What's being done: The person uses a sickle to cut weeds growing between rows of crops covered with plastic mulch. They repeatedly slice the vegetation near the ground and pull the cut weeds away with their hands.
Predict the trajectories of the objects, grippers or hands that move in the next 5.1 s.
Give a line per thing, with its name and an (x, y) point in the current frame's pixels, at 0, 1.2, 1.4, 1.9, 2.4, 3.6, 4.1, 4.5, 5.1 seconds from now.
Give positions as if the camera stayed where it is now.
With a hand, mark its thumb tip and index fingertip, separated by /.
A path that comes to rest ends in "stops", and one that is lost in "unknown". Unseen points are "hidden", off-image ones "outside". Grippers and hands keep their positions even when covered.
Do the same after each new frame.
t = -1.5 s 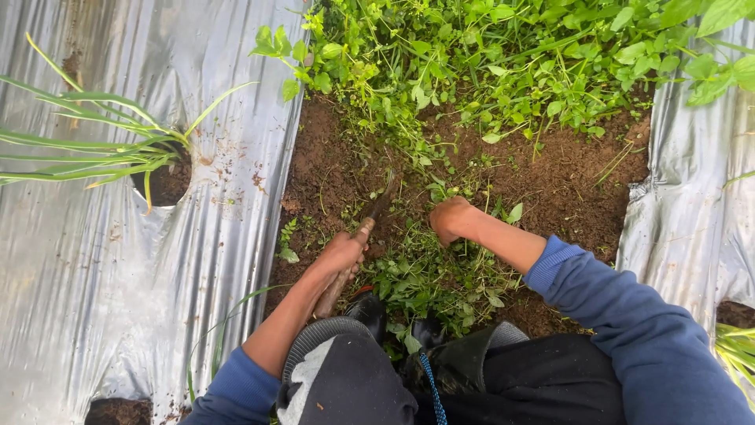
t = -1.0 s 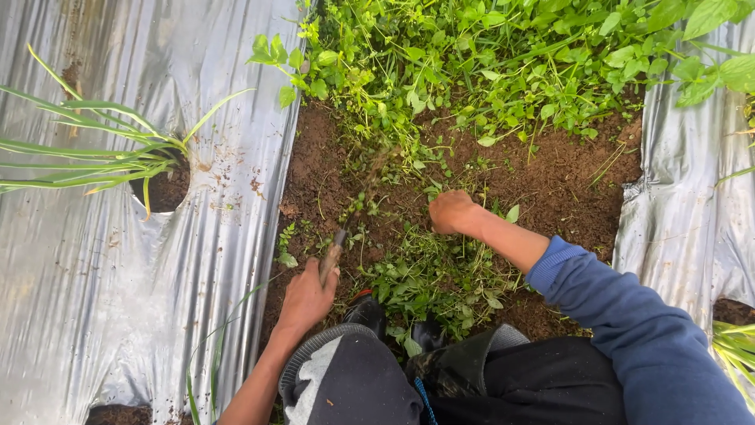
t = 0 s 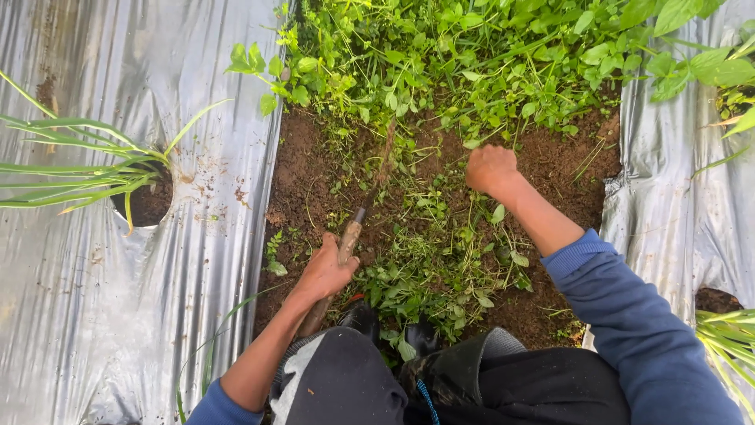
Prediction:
sickle with wooden handle: (360, 215) (375, 190) (366, 241) (389, 187) (392, 187) (360, 245) (354, 286) (352, 260) (360, 242)
left hand: (355, 259)/(342, 247) (365, 217)/(371, 240) (358, 262)/(363, 281) (379, 217)/(383, 233) (382, 219)/(388, 236) (349, 266)/(354, 288) (337, 307)/(335, 327) (348, 298)/(336, 295) (351, 282)/(342, 273)
right hand: (474, 169)/(485, 172) (456, 179)/(470, 177) (467, 183)/(480, 180) (460, 177)/(473, 173) (464, 176)/(475, 171) (455, 175)/(464, 168) (454, 170)/(465, 170) (436, 162)/(435, 157) (390, 194)/(387, 169)

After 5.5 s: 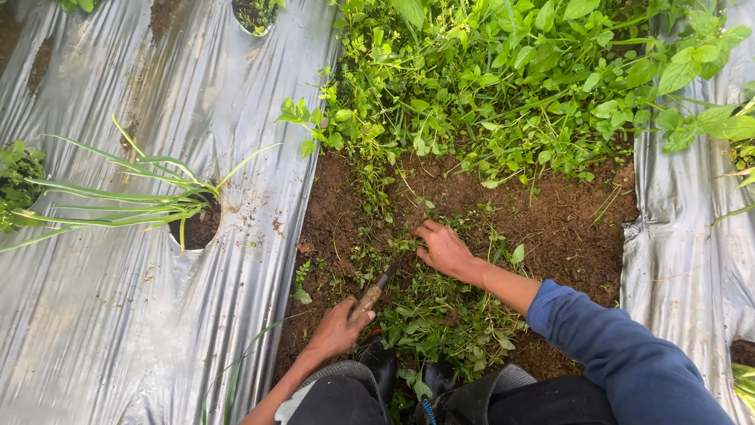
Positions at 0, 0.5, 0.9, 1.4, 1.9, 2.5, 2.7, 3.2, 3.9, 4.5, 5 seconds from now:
sickle with wooden handle: (382, 281) (373, 266) (359, 238) (363, 251) (376, 258) (376, 258) (366, 243) (361, 252) (362, 246) (341, 269) (348, 281)
left hand: (372, 316)/(358, 299) (357, 298)/(348, 291) (362, 270)/(346, 271) (359, 288)/(344, 277) (375, 299)/(362, 296) (368, 292)/(359, 291) (367, 284)/(352, 281) (363, 285)/(345, 284) (358, 276)/(346, 285) (340, 296)/(329, 306) (343, 303)/(340, 325)
right hand: (422, 249)/(418, 232) (421, 261)/(419, 255) (434, 299)/(445, 286) (430, 248)/(443, 240) (448, 208)/(447, 203) (402, 218)/(400, 209) (405, 251)/(406, 249) (425, 198)/(426, 192) (417, 219)/(431, 229) (444, 236)/(455, 236) (435, 230)/(438, 227)

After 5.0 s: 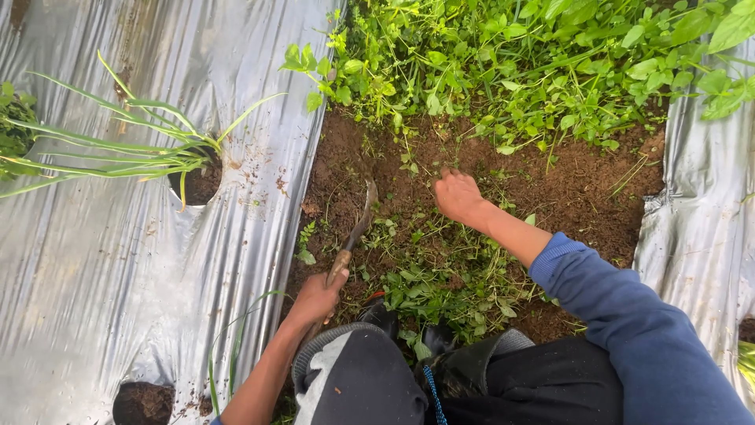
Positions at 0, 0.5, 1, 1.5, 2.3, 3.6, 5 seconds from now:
sickle with wooden handle: (349, 244) (336, 267) (331, 261) (335, 254) (335, 279) (335, 273) (393, 213)
left hand: (344, 267)/(340, 287) (336, 290)/(329, 312) (333, 288)/(326, 309) (334, 283)/(330, 306) (332, 306)/(324, 328) (322, 317)/(314, 311) (384, 246)/(375, 237)
right hand: (440, 196)/(443, 193) (458, 199)/(452, 202) (450, 198)/(438, 194) (447, 203)/(438, 189) (447, 202)/(438, 191) (408, 188)/(395, 186) (452, 229)/(465, 228)

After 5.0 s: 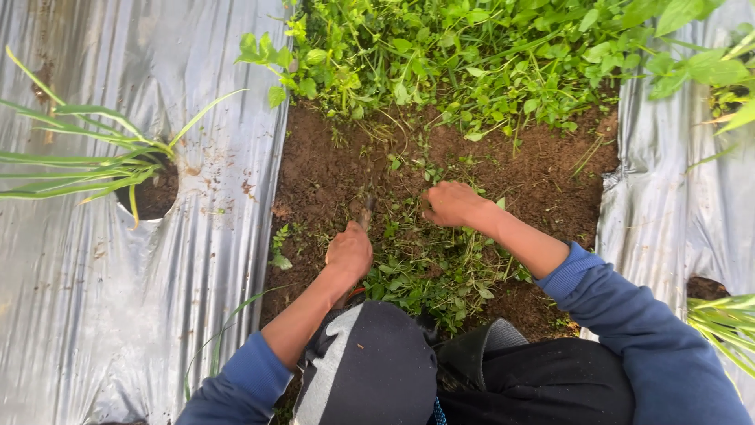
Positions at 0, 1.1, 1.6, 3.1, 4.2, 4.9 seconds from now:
sickle with wooden handle: (368, 205) (377, 182) (266, 135) (213, 137) stops
left hand: (363, 241)/(351, 232) (372, 234)/(357, 215) (274, 210)/(250, 189) (231, 175)/(205, 174) (225, 166)/(200, 175) (226, 169)/(201, 179)
right hand: (428, 216)/(440, 215) (491, 143)/(494, 133) (361, 116)/(370, 114) (312, 114)/(320, 114) (327, 97)/(326, 101) (327, 111)/(316, 96)

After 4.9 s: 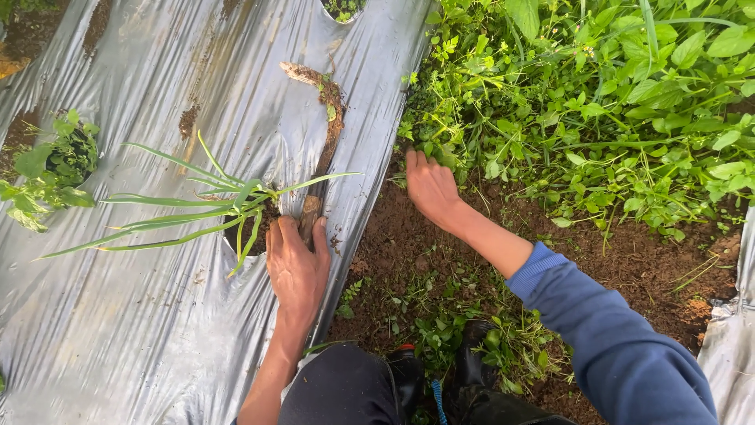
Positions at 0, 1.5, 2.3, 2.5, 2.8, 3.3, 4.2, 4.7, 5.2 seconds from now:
sickle with wooden handle: (316, 189) (316, 190) (313, 188) (316, 187) (315, 188) (317, 185) (380, 224) (430, 203) (421, 185)
small green weed sprig: hidden hidden (428, 150) (436, 153) (429, 173) (437, 251) hidden hidden hidden
left hand: (321, 221)/(298, 227) (321, 221)/(297, 231) (321, 219)/(298, 229) (322, 219)/(298, 230) (322, 218)/(299, 229) (322, 224)/(299, 231) (380, 273)/(355, 262) (429, 238)/(421, 244) (416, 227)/(418, 245)
right hand: (418, 171)/(410, 155) (435, 156)/(433, 136) (428, 175)/(430, 182) (434, 177)/(439, 182) (428, 174)/(428, 177) (466, 289)/(464, 272) (448, 222)/(448, 214) (494, 268)/(502, 257) (488, 280)/(500, 264)

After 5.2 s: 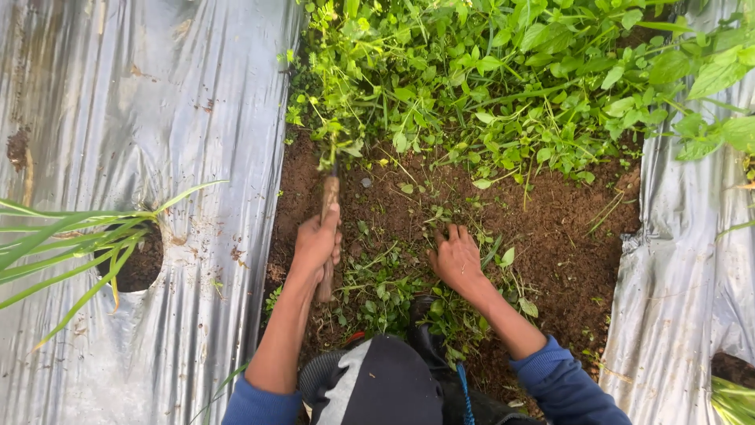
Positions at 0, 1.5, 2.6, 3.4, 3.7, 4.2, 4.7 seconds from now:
sickle with wooden handle: (333, 170) (321, 202) (345, 207) (335, 217) (339, 198) (363, 197) (350, 216)
left hand: (334, 215)/(341, 234) (318, 256)/(329, 274) (341, 245)/(348, 267) (331, 256)/(339, 277) (336, 245)/(342, 265) (354, 232)/(358, 253) (344, 249)/(350, 270)

